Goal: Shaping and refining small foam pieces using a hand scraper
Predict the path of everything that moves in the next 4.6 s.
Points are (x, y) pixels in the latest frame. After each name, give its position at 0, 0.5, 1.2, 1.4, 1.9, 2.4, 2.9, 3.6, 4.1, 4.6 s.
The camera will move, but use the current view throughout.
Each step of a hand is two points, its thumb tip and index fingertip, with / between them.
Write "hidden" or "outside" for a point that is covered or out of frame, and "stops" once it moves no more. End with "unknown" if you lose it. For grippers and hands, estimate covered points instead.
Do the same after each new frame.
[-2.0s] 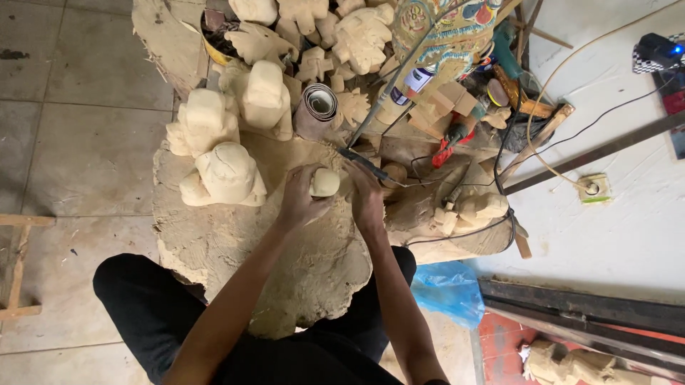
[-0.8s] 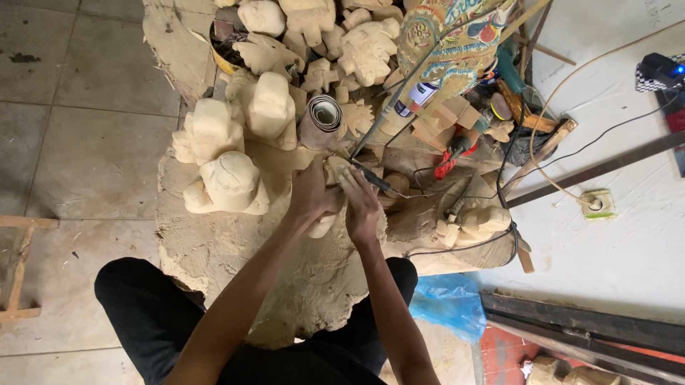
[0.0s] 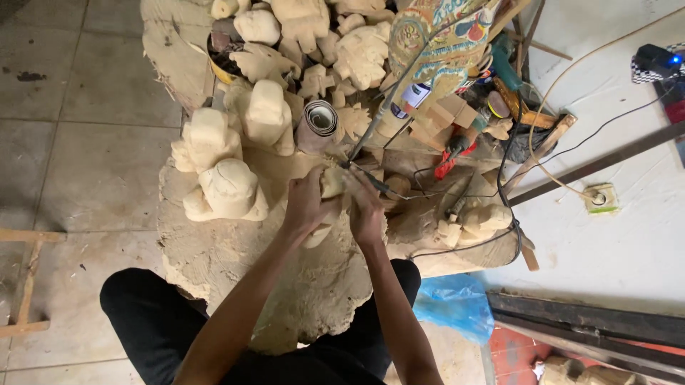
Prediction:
pale carved figurine: (326, 201) (329, 191) (326, 191) (325, 194) (319, 200) (321, 203) (319, 205) (317, 193) (309, 191) (311, 189)
left hand: (344, 199)/(327, 167) (337, 200)/(338, 165) (344, 204)/(327, 169) (337, 201)/(330, 167) (336, 210)/(329, 175) (338, 217)/(329, 182) (333, 217)/(327, 182) (338, 180)/(317, 161) (322, 164)/(305, 155) (324, 160)/(303, 153)
right hand: (350, 187)/(341, 177) (367, 182)/(361, 174) (355, 180)/(349, 173) (357, 188)/(352, 175) (337, 190)/(323, 179) (336, 198)/(319, 191) (344, 197)/(324, 188) (346, 208)/(339, 194) (327, 196)/(325, 181) (333, 196)/(325, 187)

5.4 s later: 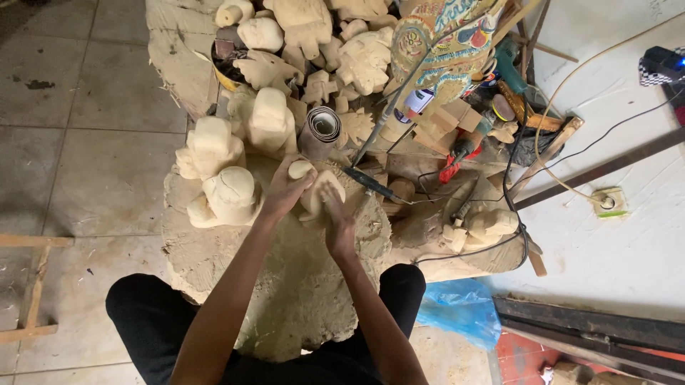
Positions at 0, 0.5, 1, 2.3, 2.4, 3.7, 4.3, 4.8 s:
pale carved figurine: (317, 188) (318, 192) (315, 189) (307, 198) (307, 203) (319, 200) (324, 196) (317, 202)
left hand: (318, 169)/(313, 160) (325, 187)/(325, 163) (321, 177)/(310, 167) (322, 190)/(316, 179) (321, 196)/(315, 181) (325, 226)/(311, 186) (323, 228)/(309, 180) (327, 229)/(307, 181)
right hand: (323, 203)/(318, 190) (353, 198)/(349, 187) (334, 196)/(331, 182) (333, 196)/(326, 180) (322, 201)/(318, 184) (316, 209)/(313, 202) (309, 221)/(304, 215) (325, 201)/(321, 195)

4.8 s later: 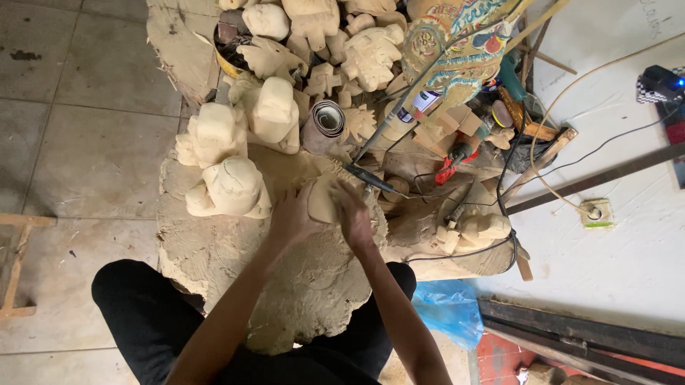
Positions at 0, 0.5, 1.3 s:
right hand: (332, 197)/(328, 191) (346, 196)/(343, 190) (347, 205)/(344, 195)

